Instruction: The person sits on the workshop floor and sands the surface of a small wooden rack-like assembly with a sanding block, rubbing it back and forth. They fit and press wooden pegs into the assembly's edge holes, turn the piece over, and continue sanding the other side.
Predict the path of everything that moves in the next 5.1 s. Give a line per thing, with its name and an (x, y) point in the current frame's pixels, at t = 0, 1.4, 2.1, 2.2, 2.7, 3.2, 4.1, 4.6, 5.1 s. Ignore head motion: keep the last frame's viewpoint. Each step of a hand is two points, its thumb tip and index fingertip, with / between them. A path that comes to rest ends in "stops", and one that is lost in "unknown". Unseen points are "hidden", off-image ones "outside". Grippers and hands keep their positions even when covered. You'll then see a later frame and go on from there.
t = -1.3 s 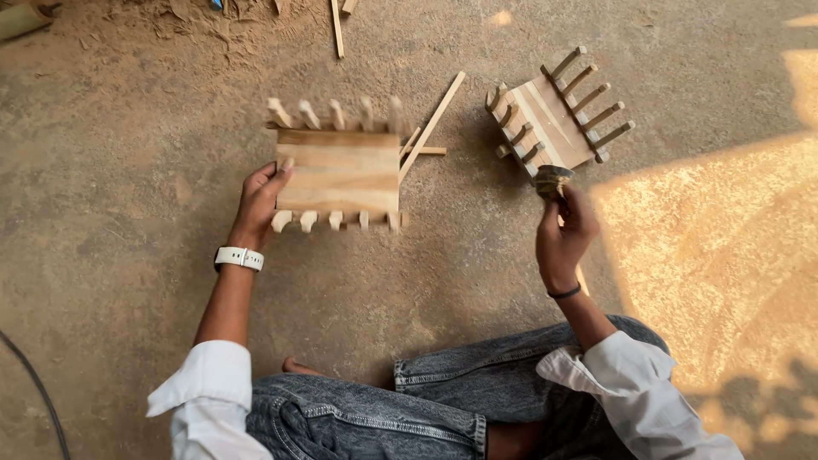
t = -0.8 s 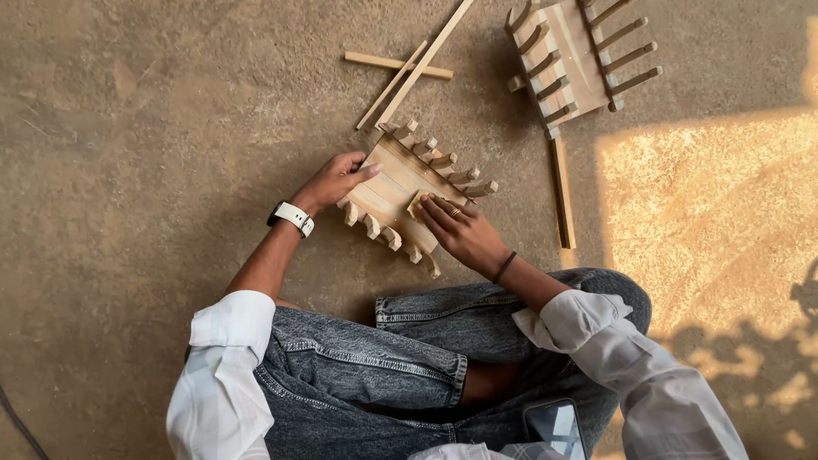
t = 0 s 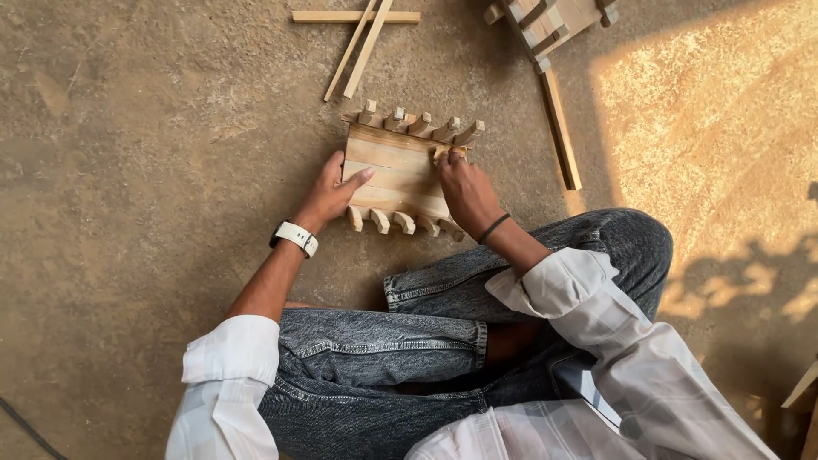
small wooden rack with curved pegs: (403, 172) (421, 168) (423, 173) (424, 171) (423, 171) (423, 170) (426, 165) (439, 162) (442, 156)
small yellowish sanding pad: (442, 157) (398, 162) (435, 138) (423, 145) (424, 139) (414, 146) (395, 175) (409, 173) (433, 153)
left hand: (371, 172)/(367, 160) (407, 198)/(393, 184) (419, 197)/(394, 190) (419, 196)/(391, 187) (417, 200)/(395, 193) (418, 201)/(395, 195) (393, 195)/(390, 163) (399, 203)/(413, 177) (425, 187)/(413, 178)
right hand: (453, 174)/(443, 150) (387, 185)/(395, 152) (411, 166)/(425, 134) (402, 175)/(415, 139) (404, 161)/(422, 124) (394, 167)/(415, 133) (376, 198)/(397, 153) (382, 209)/(401, 165) (390, 198)/(421, 146)

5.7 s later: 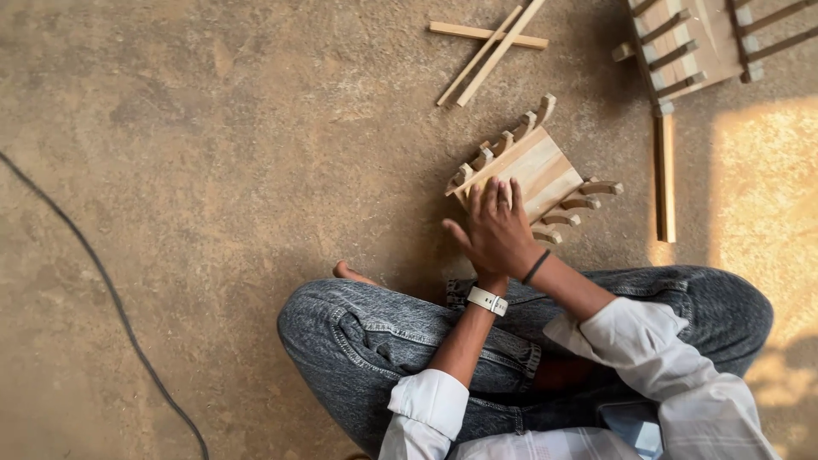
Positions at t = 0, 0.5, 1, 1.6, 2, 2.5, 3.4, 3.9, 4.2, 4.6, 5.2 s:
small wooden rack with curved pegs: (521, 183) (511, 185) (505, 186) (511, 188) (518, 182) (520, 186) (521, 184) (524, 185) (521, 187) (518, 188) (511, 186)
small yellowish sanding pad: (484, 195) (523, 174) (530, 163) (538, 163) (511, 197) (500, 212) (511, 202) (524, 196) (536, 179) (534, 177) (502, 202)
left hand: (458, 212)/(478, 183) (483, 210)/(483, 209) (481, 207)/(473, 205) (470, 207)/(472, 212) (475, 181)/(441, 182) (436, 183)/(455, 186) (445, 186)/(466, 195) (448, 185)/(474, 196) (445, 185)/(470, 194) (442, 185)/(465, 193) (436, 184)/(459, 191)
right hand: (453, 219)/(483, 177) (464, 204)/(513, 171) (484, 171)/(533, 150) (485, 182)/(527, 161) (474, 222)/(504, 188) (467, 232)/(497, 196) (483, 231)/(505, 194) (489, 225)/(509, 192) (496, 209)/(524, 181) (498, 203)/(526, 179) (487, 202)/(509, 177)

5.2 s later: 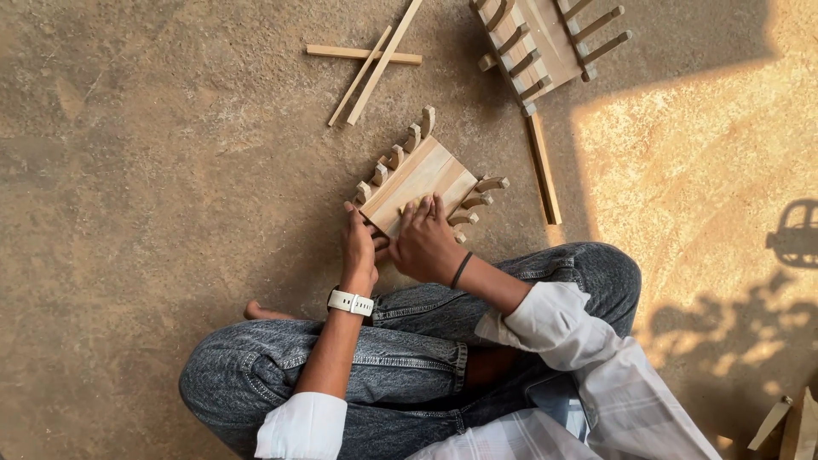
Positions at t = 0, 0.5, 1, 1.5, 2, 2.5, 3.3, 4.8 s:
small wooden rack with curved pegs: (421, 193) (404, 198) (395, 199) (398, 199) (406, 198) (411, 197) (429, 183) (441, 177)
small yellowish sanding pad: (414, 210) (422, 170) (403, 181) (402, 184) (433, 188) (423, 203) (438, 145) (460, 203)
left hand: (347, 202)/(373, 205) (333, 209)/(353, 213) (321, 210)/(337, 215) (324, 210)/(339, 213) (333, 211)/(350, 213) (339, 212)/(341, 212) (382, 214)/(399, 207) (393, 209)/(412, 201)
right hand: (400, 212)/(417, 185) (395, 197)/(410, 171) (380, 198)/(388, 168) (382, 210)/(384, 181) (399, 224)/(420, 221) (413, 238)/(424, 203) (411, 171)/(437, 135) (453, 244)/(460, 202)

